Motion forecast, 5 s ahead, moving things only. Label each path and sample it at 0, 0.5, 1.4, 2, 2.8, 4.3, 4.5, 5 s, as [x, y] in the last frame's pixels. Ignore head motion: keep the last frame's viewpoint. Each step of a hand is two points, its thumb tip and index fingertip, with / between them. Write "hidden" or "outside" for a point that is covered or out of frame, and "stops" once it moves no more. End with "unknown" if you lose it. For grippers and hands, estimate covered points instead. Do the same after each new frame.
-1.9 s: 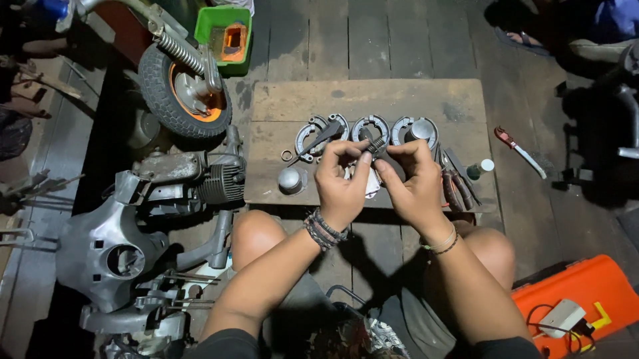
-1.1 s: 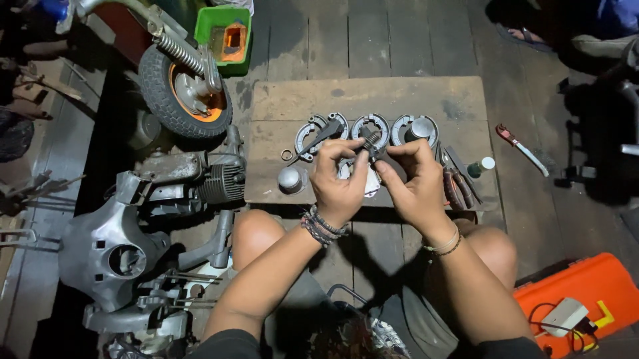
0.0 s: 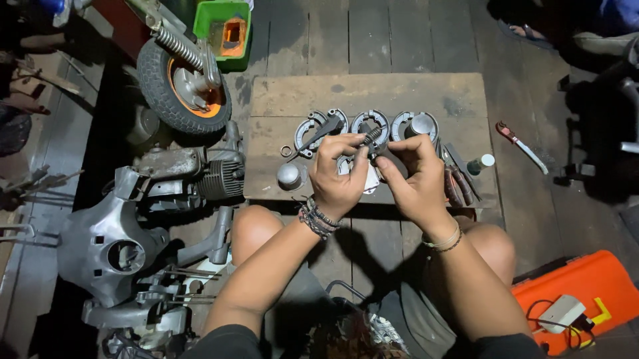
small metal coil spring: [371, 136] [380, 143] [371, 134] [365, 131] [333, 119] [381, 143] [378, 145] [375, 140]
dark-handled small screwdriver: [388, 157] [393, 158] [387, 158] [386, 158] [381, 156] [418, 142] [416, 143] [402, 140]
left hand: [366, 145]/[354, 153] [375, 151]/[365, 163] [365, 146]/[361, 157] [359, 144]/[355, 156] [329, 130]/[322, 145] [373, 154]/[363, 140] [360, 144]/[371, 147] [361, 140]/[364, 165]
right hand: [382, 159]/[393, 148] [384, 160]/[397, 148] [382, 157]/[387, 151] [386, 157]/[383, 151] [378, 156]/[375, 148] [388, 143]/[387, 136] [391, 143]/[386, 135] [391, 148]/[401, 121]

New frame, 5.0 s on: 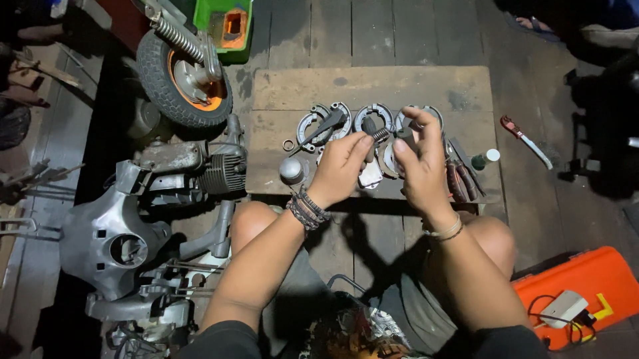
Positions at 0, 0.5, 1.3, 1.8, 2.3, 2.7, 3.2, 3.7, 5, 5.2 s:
small metal coil spring: [379, 135] [374, 127] [370, 126] [369, 124] [372, 130] [363, 124] [370, 128] [374, 133] [377, 132] [384, 137]
dark-handled small screwdriver: [407, 135] [388, 147] [383, 147] [382, 146] [383, 148] [384, 148] [384, 147] [391, 154] [403, 157] [402, 158]
left hand: [366, 134]/[369, 160] [361, 129]/[364, 155] [356, 131]/[358, 154] [355, 130]/[357, 151] [365, 139]/[361, 150] [362, 134]/[351, 140] [365, 138]/[354, 142] [371, 143]/[357, 147] [371, 138]/[362, 136] [376, 143]/[368, 143]
right hand: [397, 143]/[406, 116] [387, 154]/[396, 136] [385, 158]/[392, 140] [385, 156]/[390, 140] [385, 157]/[390, 140] [386, 156]/[393, 142] [385, 156]/[389, 139] [381, 154]/[381, 138] [392, 158]/[392, 141] [390, 158]/[389, 143]

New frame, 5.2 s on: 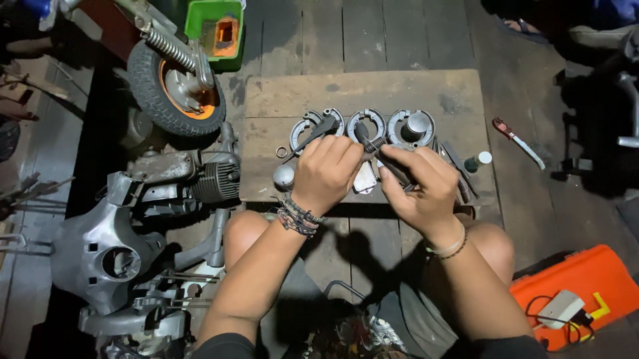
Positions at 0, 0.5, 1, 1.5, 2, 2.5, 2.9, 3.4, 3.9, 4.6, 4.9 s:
small metal coil spring: [374, 145] [380, 148] [378, 148] [370, 146] [362, 119] [359, 124] [362, 127] [363, 126] [364, 125] [361, 127] [359, 127]
dark-handled small screwdriver: [392, 166] [398, 166] [400, 166] [394, 160] [378, 133] [379, 139] [380, 140] [383, 143] [381, 144] [378, 148] [377, 148]
left hand: [366, 151]/[358, 150] [371, 153]/[360, 161] [368, 152]/[361, 157] [364, 149]/[355, 156] [354, 129]/[345, 136] [350, 128]/[344, 134] [354, 131]/[348, 136] [354, 132]/[347, 137] [350, 130]/[348, 133] [353, 132]/[346, 134] [356, 134]/[351, 132]
right hand: [380, 166]/[379, 151] [386, 166]/[383, 153] [388, 166]/[385, 152] [381, 158]/[378, 144] [370, 136]/[368, 120] [372, 141]/[367, 126] [372, 142]/[367, 127] [374, 143]/[370, 128] [374, 144]/[370, 128] [369, 145]/[367, 127] [367, 146]/[365, 128]

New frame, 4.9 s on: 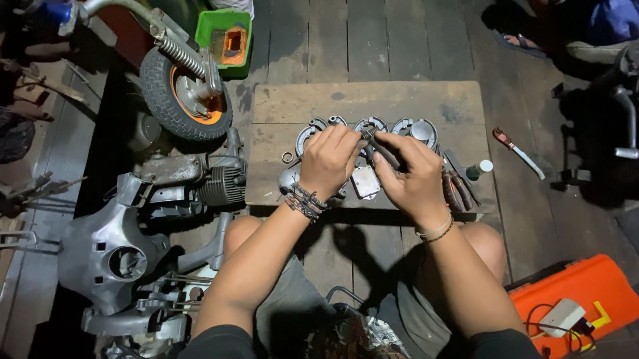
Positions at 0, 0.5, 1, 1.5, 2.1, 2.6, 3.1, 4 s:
dark-handled small screwdriver: [384, 153] [387, 153] [381, 157] [378, 157] [387, 158] [392, 159] [392, 159] [397, 158]
left hand: [363, 140]/[358, 138] [361, 141]/[369, 141] [352, 143]/[365, 142] [354, 138]/[362, 142] [359, 135]/[364, 136] [365, 135]/[366, 137] [368, 139]/[366, 140] [374, 144]/[371, 137]
right hand: [375, 151]/[373, 134] [377, 151]/[376, 137] [371, 154]/[371, 140] [370, 154]/[367, 139] [376, 158]/[377, 142] [381, 158]/[382, 142] [384, 158]/[386, 141] [387, 158]/[389, 141]

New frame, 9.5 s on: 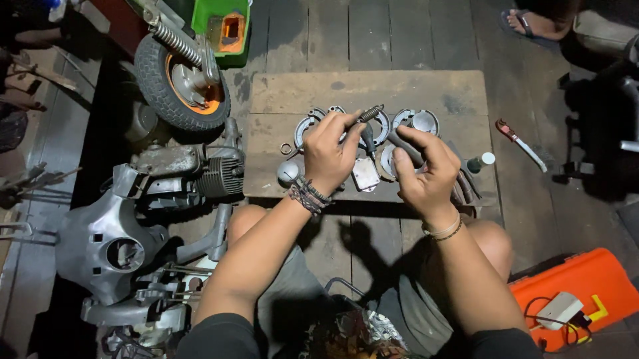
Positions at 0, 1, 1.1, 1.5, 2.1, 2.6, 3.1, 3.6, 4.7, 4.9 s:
small metal coil spring: [368, 114] [371, 116] [372, 118] [372, 120] [382, 123] [374, 117] [368, 109] [379, 122] [377, 120] [381, 124]
left hand: [363, 122]/[359, 119] [365, 128]/[365, 116] [363, 130]/[363, 118] [367, 130]/[363, 126] [376, 138]/[377, 135] [370, 132]/[370, 128] [362, 124]/[363, 122] [374, 136]/[377, 132] [373, 134]/[374, 131] [376, 138]/[377, 135]
right hand: [397, 147]/[399, 129] [388, 145]/[387, 123] stops

